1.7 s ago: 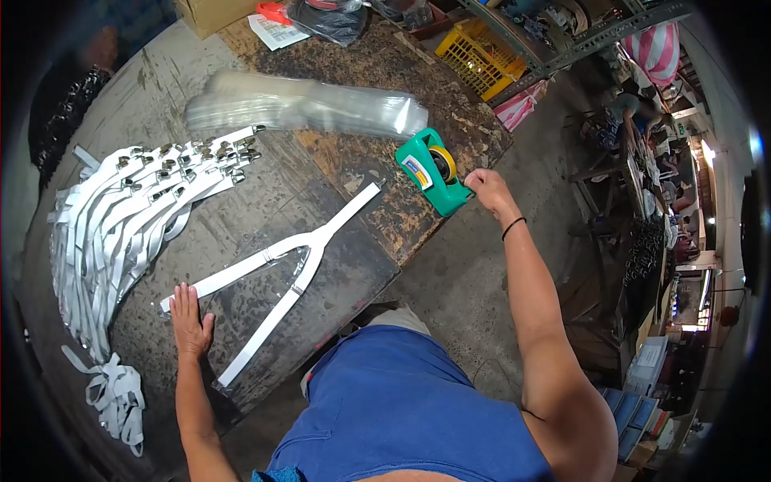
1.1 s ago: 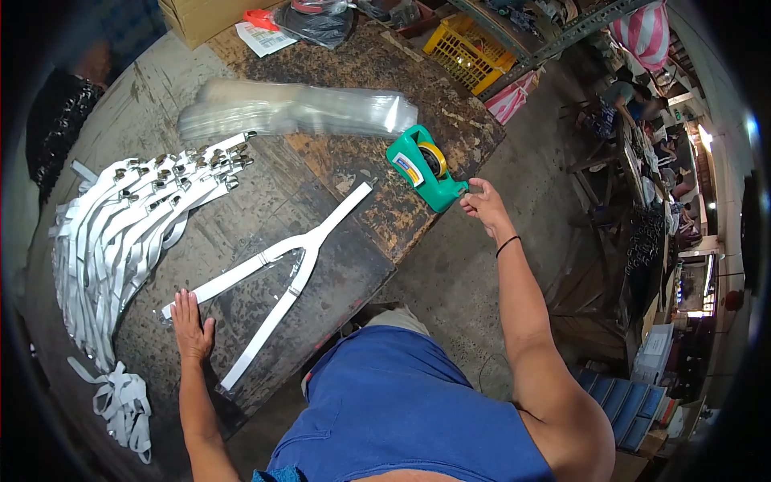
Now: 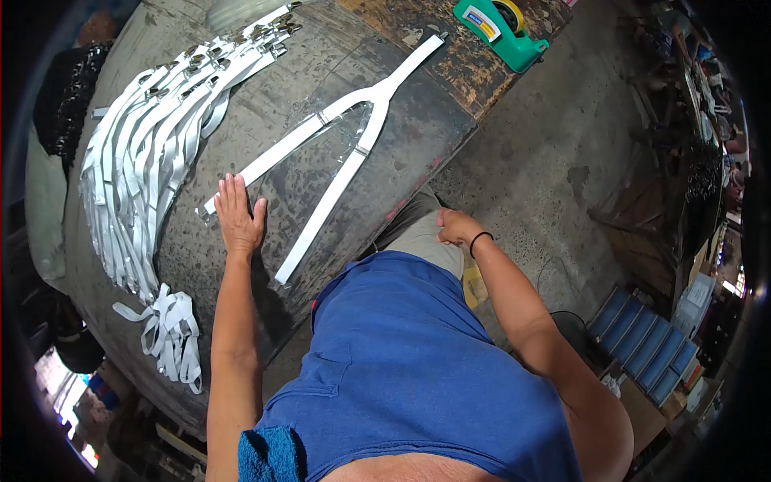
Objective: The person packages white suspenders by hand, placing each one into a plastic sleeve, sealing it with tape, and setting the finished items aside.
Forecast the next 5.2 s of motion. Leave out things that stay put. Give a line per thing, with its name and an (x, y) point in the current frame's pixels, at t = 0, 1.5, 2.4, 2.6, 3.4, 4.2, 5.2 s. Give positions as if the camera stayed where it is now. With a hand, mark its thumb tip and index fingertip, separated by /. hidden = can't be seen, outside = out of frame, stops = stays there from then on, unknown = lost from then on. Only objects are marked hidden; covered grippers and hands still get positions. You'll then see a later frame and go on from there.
right hand: (437, 239)/(440, 227) (254, 167)/(262, 159) (250, 174)/(250, 170) (247, 176)/(249, 170) (261, 210)/(240, 174) (373, 146)/(366, 125) (423, 71)/(409, 47)

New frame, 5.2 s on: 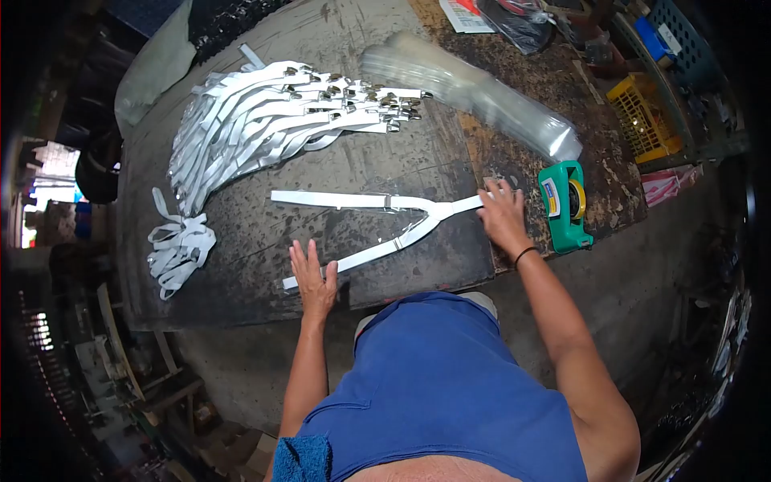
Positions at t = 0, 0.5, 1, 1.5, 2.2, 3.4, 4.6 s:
white Y-shaped suspender: (438, 211) (435, 186) outside hidden outside (170, 46) hidden
left hand: (334, 264)/(311, 241) (320, 282)/(310, 265) (268, 288)/(262, 275) (271, 283)/(266, 273) (295, 289)/(288, 276) stops
right hand: (481, 213)/(482, 189) (485, 160)/(480, 152) unknown

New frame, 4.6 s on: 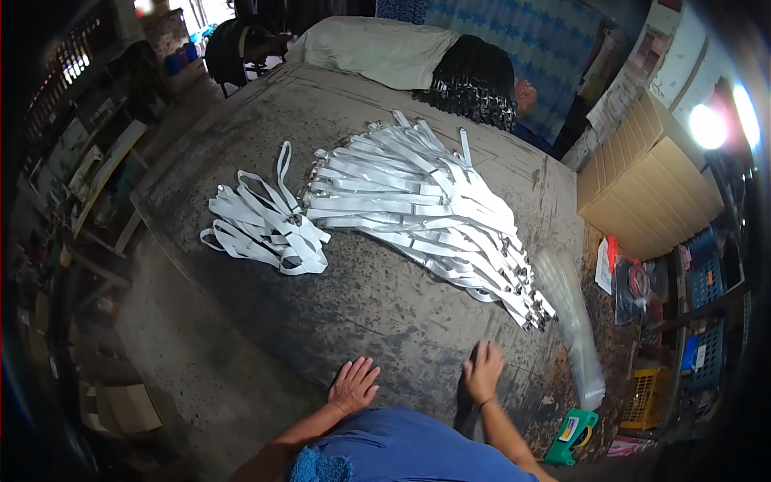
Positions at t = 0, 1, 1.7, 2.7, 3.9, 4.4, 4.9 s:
white Y-shaped suspender: hidden (293, 261) (239, 199) (153, 247) (456, 416) (473, 405) (465, 408)
left hand: (376, 387)/(378, 368) (327, 296)/(326, 283) (235, 183)/(234, 181) (99, 175)/(95, 172) (424, 404)/(455, 378) (379, 368)/(384, 359) (389, 382)/(382, 355)
right hand: (468, 363)/(484, 342) (443, 420)/(465, 406) (404, 407)/(428, 389) (500, 373)/(520, 371) (513, 442)/(518, 433) (522, 431)/(533, 424) (512, 413)/(520, 416)

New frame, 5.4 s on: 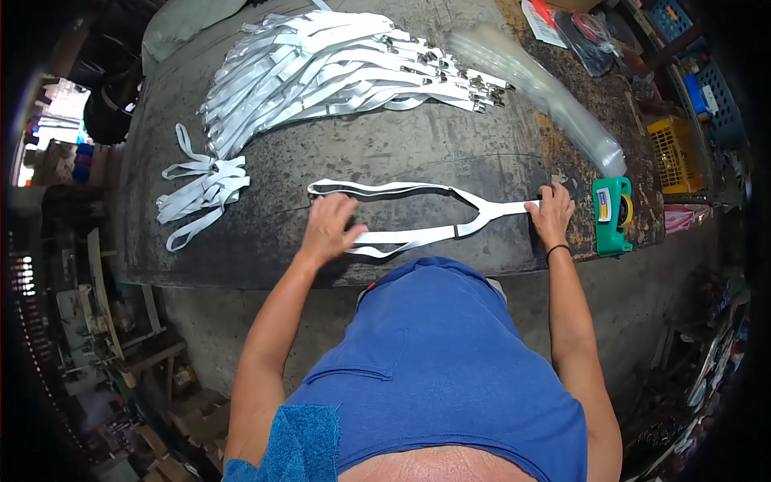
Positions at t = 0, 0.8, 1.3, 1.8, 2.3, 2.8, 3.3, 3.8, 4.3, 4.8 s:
left hand: (363, 232)/(354, 202) (336, 250)/(326, 253) (331, 258)/(327, 263) (324, 252)/(325, 258) (314, 258)/(317, 258) (327, 255)/(329, 238) (378, 243)/(369, 240) (383, 247)/(392, 232) (398, 247)/(394, 227) (336, 263)/(333, 245)
right hand: (527, 206)/(540, 194) (457, 233)/(464, 203) stops

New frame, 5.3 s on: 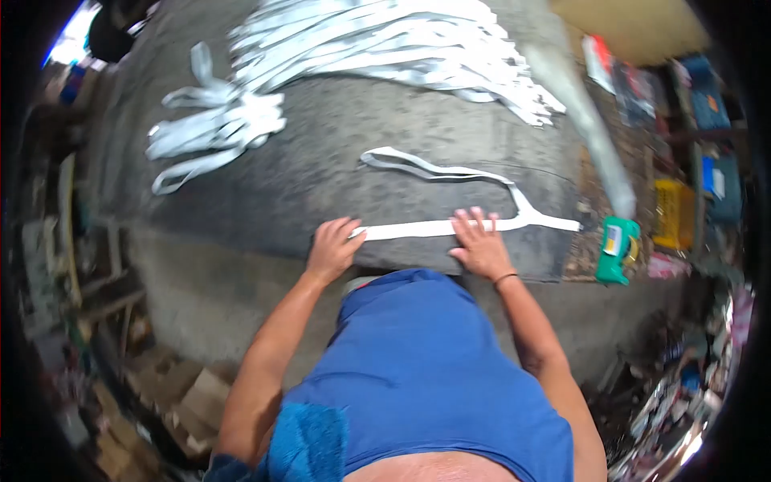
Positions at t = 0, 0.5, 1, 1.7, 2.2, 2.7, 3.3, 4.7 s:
clear plastic sleeve: hidden hidden (599, 138) (598, 134) (614, 119) (604, 128) (653, 140) (462, 255)
left hand: (351, 245)/(364, 233) (351, 249)/(367, 233) (371, 271)/(366, 240) (384, 278)/(370, 254) (476, 209)/(473, 189) (577, 187)/(576, 176) (568, 172)/(567, 152) (404, 300)/(399, 298)
right hand: (452, 252)/(454, 220) (551, 210)/(562, 194) (603, 169)/(613, 161) (617, 150)/(616, 154) (633, 140)/(625, 140) (630, 143)/(621, 144) (666, 118)/(665, 117) (532, 232)/(533, 223)

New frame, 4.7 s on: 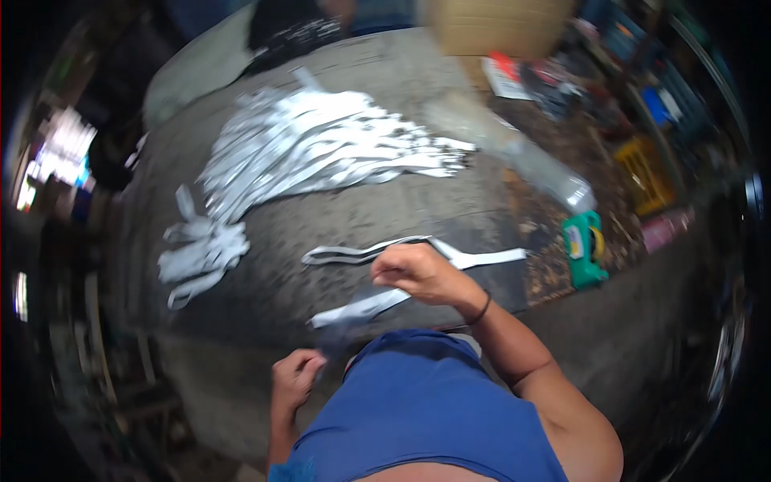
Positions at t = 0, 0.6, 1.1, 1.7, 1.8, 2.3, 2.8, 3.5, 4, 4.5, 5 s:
white Y-shaped suspender: (441, 255) (441, 255) (441, 255) (441, 255) (441, 255) (441, 255) (441, 255) (441, 255) (441, 255) (443, 275) (447, 274)
clear plastic sleeve: (351, 316) (279, 350) (314, 302) (317, 302) (315, 305) (324, 308) (323, 309) (318, 314) (305, 329) (284, 343) (293, 344)
left hand: (319, 357)/(318, 357) (285, 374)/(277, 373) (314, 310)/(319, 308) (318, 311)/(323, 312) (317, 313)/(322, 314) (325, 317)/(329, 319) (326, 315)/(329, 318) (325, 321)/(327, 319) (308, 331)/(313, 333) (280, 342)/(284, 343) (291, 340)/(294, 341)
right hand: (377, 283)/(378, 275) (300, 303)/(301, 298) (305, 295)/(310, 289) (307, 298)/(316, 293) (305, 303)/(316, 298) (319, 305)/(328, 297) (310, 307)/(325, 301) (313, 315)/(316, 310) (300, 326)/(301, 321) (320, 321)/(316, 310) (322, 319)/(317, 312)

